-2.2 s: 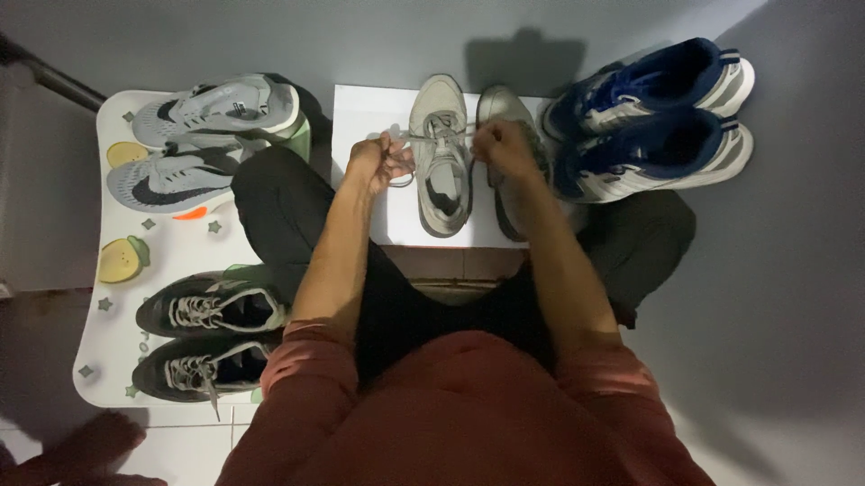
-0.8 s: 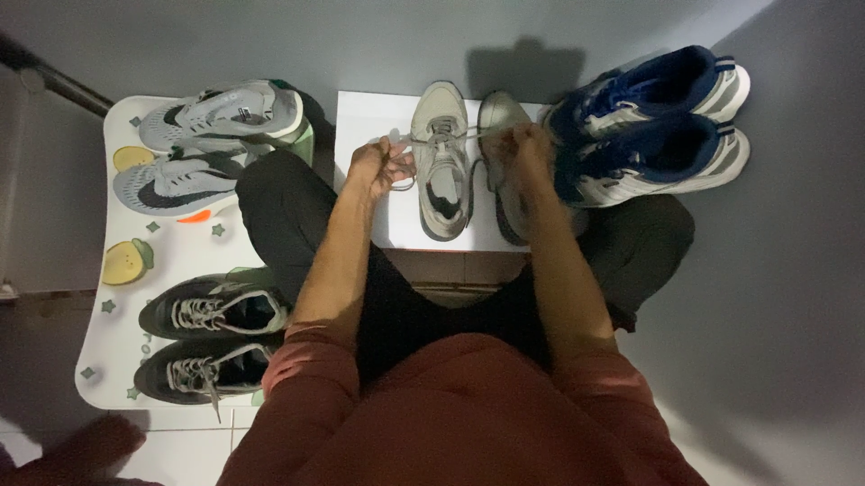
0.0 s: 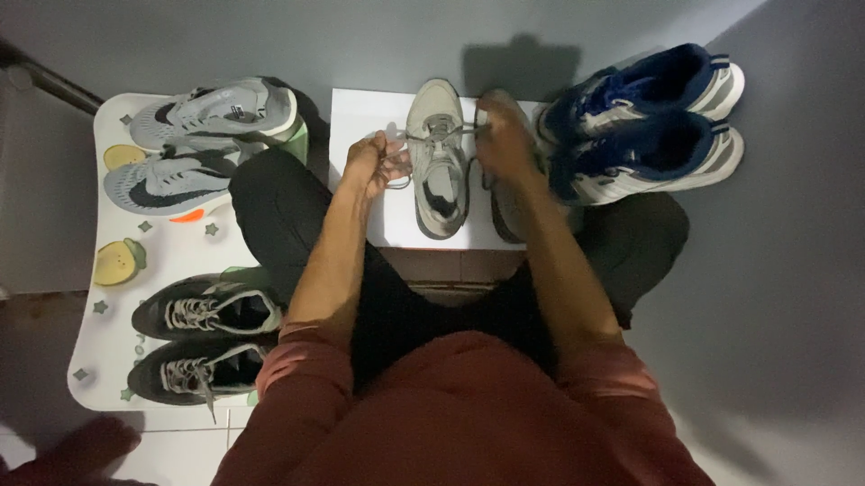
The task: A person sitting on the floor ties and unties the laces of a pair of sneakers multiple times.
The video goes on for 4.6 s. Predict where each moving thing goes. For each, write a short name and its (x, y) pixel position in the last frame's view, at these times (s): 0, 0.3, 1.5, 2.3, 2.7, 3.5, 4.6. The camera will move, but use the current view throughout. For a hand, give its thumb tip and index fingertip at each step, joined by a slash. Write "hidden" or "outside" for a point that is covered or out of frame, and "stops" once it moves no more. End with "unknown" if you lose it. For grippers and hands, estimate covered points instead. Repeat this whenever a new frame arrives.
left hand: (379, 134)/(386, 143) (381, 133)/(387, 141) (379, 136)/(388, 143) (420, 154)/(411, 166) (419, 160)/(411, 156) (380, 139)/(373, 149) (433, 120)/(433, 130)
right hand: (483, 130)/(479, 110) (453, 141)/(454, 140) (479, 131)/(485, 150) (471, 148)/(481, 159) (466, 158)/(470, 152) (500, 125)/(509, 139) (436, 144)/(438, 125)

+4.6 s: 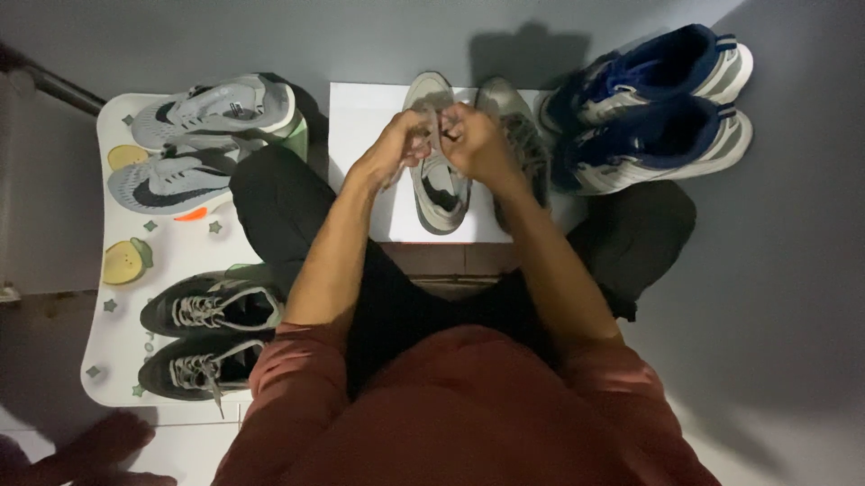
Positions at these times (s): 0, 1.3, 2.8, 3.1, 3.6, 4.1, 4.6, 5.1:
left hand: (430, 114)/(431, 124) (445, 175)/(448, 162) (443, 133)/(449, 146) (445, 146)/(441, 141) (442, 149)/(429, 145) (443, 146)/(429, 145) (439, 146)/(429, 147) (440, 150)/(437, 147)
right hand: (434, 137)/(436, 118) (493, 120)/(496, 104) (474, 133)/(472, 122) (465, 141)/(472, 125) (466, 134)/(464, 122) (460, 128)/(460, 116) (456, 129)/(462, 119) (460, 174)/(459, 128)

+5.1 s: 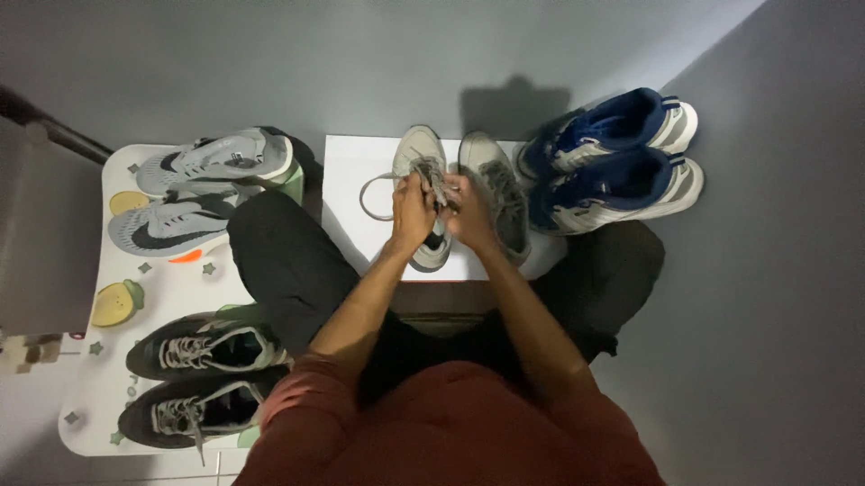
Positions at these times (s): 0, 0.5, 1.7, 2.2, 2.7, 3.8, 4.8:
left hand: (426, 194)/(423, 191) (428, 204)/(427, 179) (396, 193)/(400, 194) (407, 196)/(406, 196) (401, 193)/(403, 192) (421, 205)/(414, 192) (405, 190)/(405, 195)
right hand: (444, 215)/(443, 174) (432, 184)/(444, 166) (413, 197)/(422, 195) (413, 202)/(421, 197) (416, 198)/(421, 193) (421, 204)/(423, 195) (441, 198)/(445, 200)

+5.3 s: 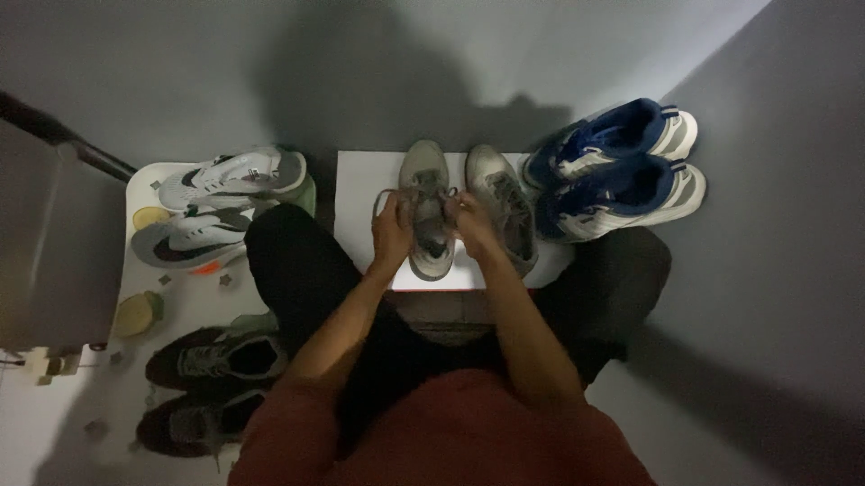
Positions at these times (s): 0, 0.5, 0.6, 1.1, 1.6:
left hand: (405, 200)/(409, 205) (400, 203)/(400, 213) (402, 203)/(402, 212) (402, 208)/(394, 210) (386, 215)/(393, 209)
right hand: (448, 198)/(448, 195) (455, 212)/(466, 215) (455, 212)/(465, 214) (457, 213)/(472, 219) (479, 214)/(483, 221)

